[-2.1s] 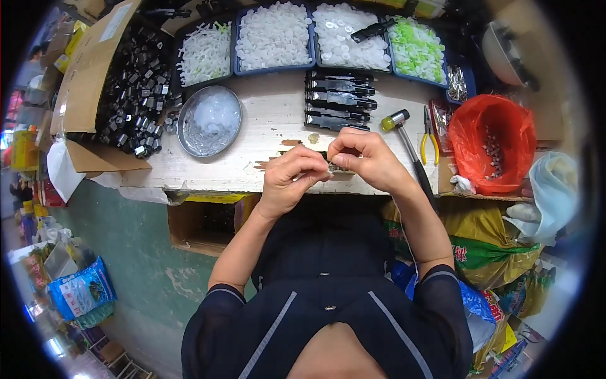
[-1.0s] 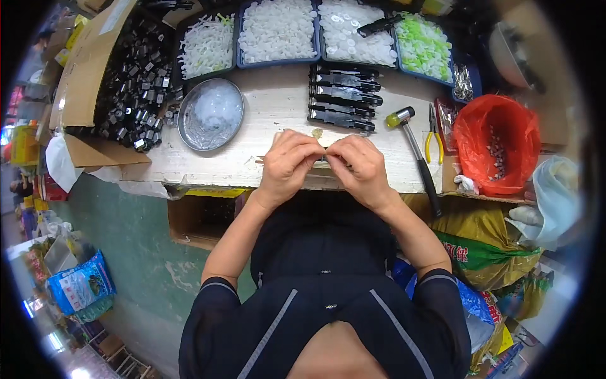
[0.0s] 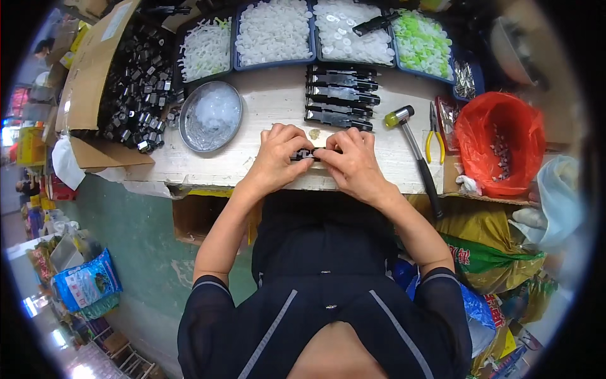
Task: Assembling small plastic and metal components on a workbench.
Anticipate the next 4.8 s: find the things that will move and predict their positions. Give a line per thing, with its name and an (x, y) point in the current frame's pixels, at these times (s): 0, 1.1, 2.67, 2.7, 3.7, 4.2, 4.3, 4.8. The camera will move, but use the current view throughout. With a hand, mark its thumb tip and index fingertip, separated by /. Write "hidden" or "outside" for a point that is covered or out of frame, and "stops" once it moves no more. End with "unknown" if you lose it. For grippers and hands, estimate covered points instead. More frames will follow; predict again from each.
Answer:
left hand: (309, 163)/(309, 149) (415, 56)/(419, 54) (317, 160)/(320, 153) (316, 159)/(319, 152) (310, 161)/(308, 154) (312, 162)/(311, 157) (312, 162)/(310, 157) (317, 162)/(320, 150)
right hand: (329, 163)/(322, 153) (448, 130)/(446, 124) (333, 157)/(331, 152) (333, 159)/(332, 153) (328, 159)/(330, 155) (324, 158)/(325, 154) (342, 148)/(340, 142) (497, 154)/(498, 151)

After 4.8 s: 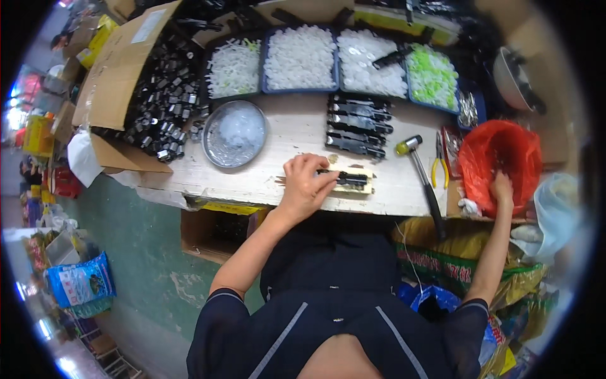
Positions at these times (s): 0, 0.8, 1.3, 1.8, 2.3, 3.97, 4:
thin white plastic rod: hidden (235, 65) (224, 70) hidden hidden (301, 157) (303, 157)
left hand: (331, 185)/(335, 174) (238, 70)/(235, 62) (223, 66)/(223, 62) (232, 51)/(231, 52) (233, 76)/(228, 76) (290, 157)/(294, 150) (292, 157)/(296, 151)
right hand: (495, 177)/(497, 174) (492, 165)/(493, 159) (487, 164)/(489, 161) (490, 162)/(489, 156) (493, 158)/(494, 153) (332, 171)/(333, 159) (333, 171)/(335, 159)

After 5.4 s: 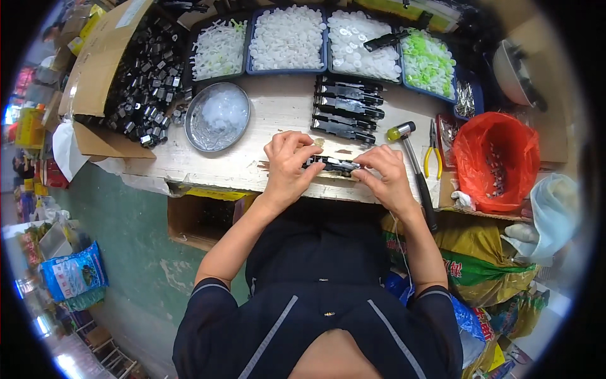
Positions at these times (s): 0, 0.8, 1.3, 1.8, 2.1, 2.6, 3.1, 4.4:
long black plastic cover: (385, 41) (385, 41) (385, 41) (385, 41) (385, 41) (388, 27) (359, 149) (321, 163)
small silver metal cylinder: (351, 166) (347, 165) (342, 166) (341, 163) (337, 166) (337, 166) (337, 166) hidden
thin white plastic rod: (331, 162) (328, 162) (326, 164) (327, 161) (325, 161) (322, 162) (319, 162) hidden
left hand: (319, 167)/(317, 153) (321, 170)/(319, 153) (321, 171)/(318, 162) (320, 168)/(317, 165) (318, 171)/(316, 169) (321, 170)/(318, 167) (290, 160)/(287, 156) (301, 170)/(314, 150)
right hand: (355, 175)/(359, 164) (349, 174)/(351, 163) (347, 172)/(348, 162) (361, 175)/(350, 168) (380, 107)/(371, 99) (392, 36)/(382, 28) (354, 121)/(346, 127) (394, 154)/(398, 138)

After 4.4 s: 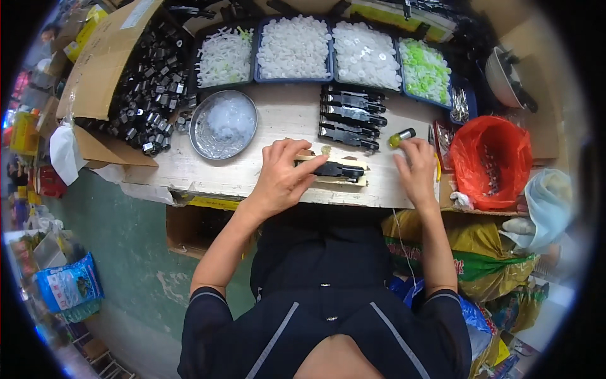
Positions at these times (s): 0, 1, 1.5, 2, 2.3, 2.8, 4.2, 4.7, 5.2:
mallet with yellow tip and black handle: (417, 173) (394, 197) (398, 189) (398, 191) (401, 190) (397, 194) (413, 175) (420, 172) (416, 178)
long black plastic cover: (329, 170) (333, 168) (333, 168) (333, 168) (333, 168) (333, 168) (330, 171) (348, 137) (351, 142)
long black plastic housing: (329, 172) hidden hidden hidden hidden hidden (330, 174) (348, 140) (350, 145)
left hand: (309, 177)/(322, 157) (305, 176)/(326, 170) (311, 179)/(327, 171) (306, 173)/(329, 173) (307, 176)/(328, 173) (302, 174)/(328, 168) (316, 181)/(322, 153) (343, 138)/(349, 128) (346, 148)/(351, 132)
right hand: (395, 159)/(399, 143) (362, 179)/(367, 168) (363, 179)/(368, 168) (362, 179)/(370, 172) (367, 179)/(370, 162) (360, 182)/(363, 169) (384, 153)/(387, 140) (409, 154)/(410, 143) (389, 96)/(388, 89)

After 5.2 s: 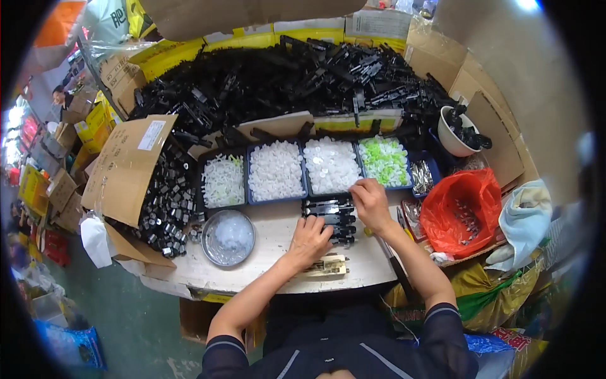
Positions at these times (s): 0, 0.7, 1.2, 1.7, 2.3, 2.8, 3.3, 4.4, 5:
long black plastic cover: hidden hidden (322, 146) (336, 165) stops
long black plastic housing: hidden hidden (327, 148) (318, 207) (341, 239) (320, 261) (315, 262) stops
left hand: (329, 244)/(330, 231) (212, 263)/(211, 262) (212, 262)/(211, 262) (267, 256)/(259, 242) (321, 272)/(318, 261) (190, 231)/(188, 227) (202, 250)/(200, 244) (211, 255)/(209, 253) (253, 260)/(250, 259)
right hand: (355, 195)/(353, 191) (321, 88)/(308, 79) (324, 151)/(326, 134) (317, 206)/(322, 213) (328, 245)/(331, 221) (293, 283)/(291, 250) (296, 280)/(292, 250) (303, 268)/(296, 255) (313, 265)/(308, 256)

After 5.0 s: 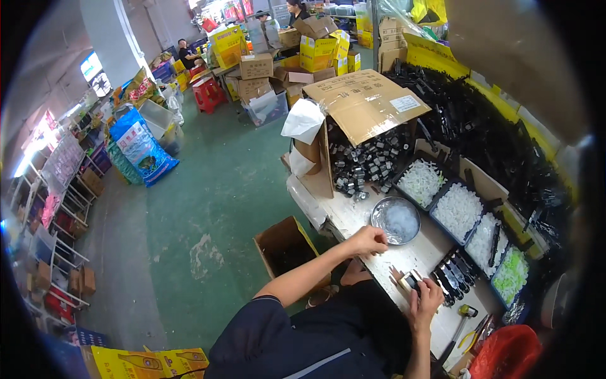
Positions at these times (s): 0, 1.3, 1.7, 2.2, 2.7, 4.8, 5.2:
left hand: (386, 250)/(385, 247) (414, 286)/(416, 284) (403, 281)/(414, 276) (406, 283)/(410, 276) (408, 279)/(407, 272) (419, 292)/(424, 290) (418, 294)/(422, 290)
right hand: (414, 294)/(420, 284) (423, 302)/(425, 298) (420, 296)/(424, 291) unknown

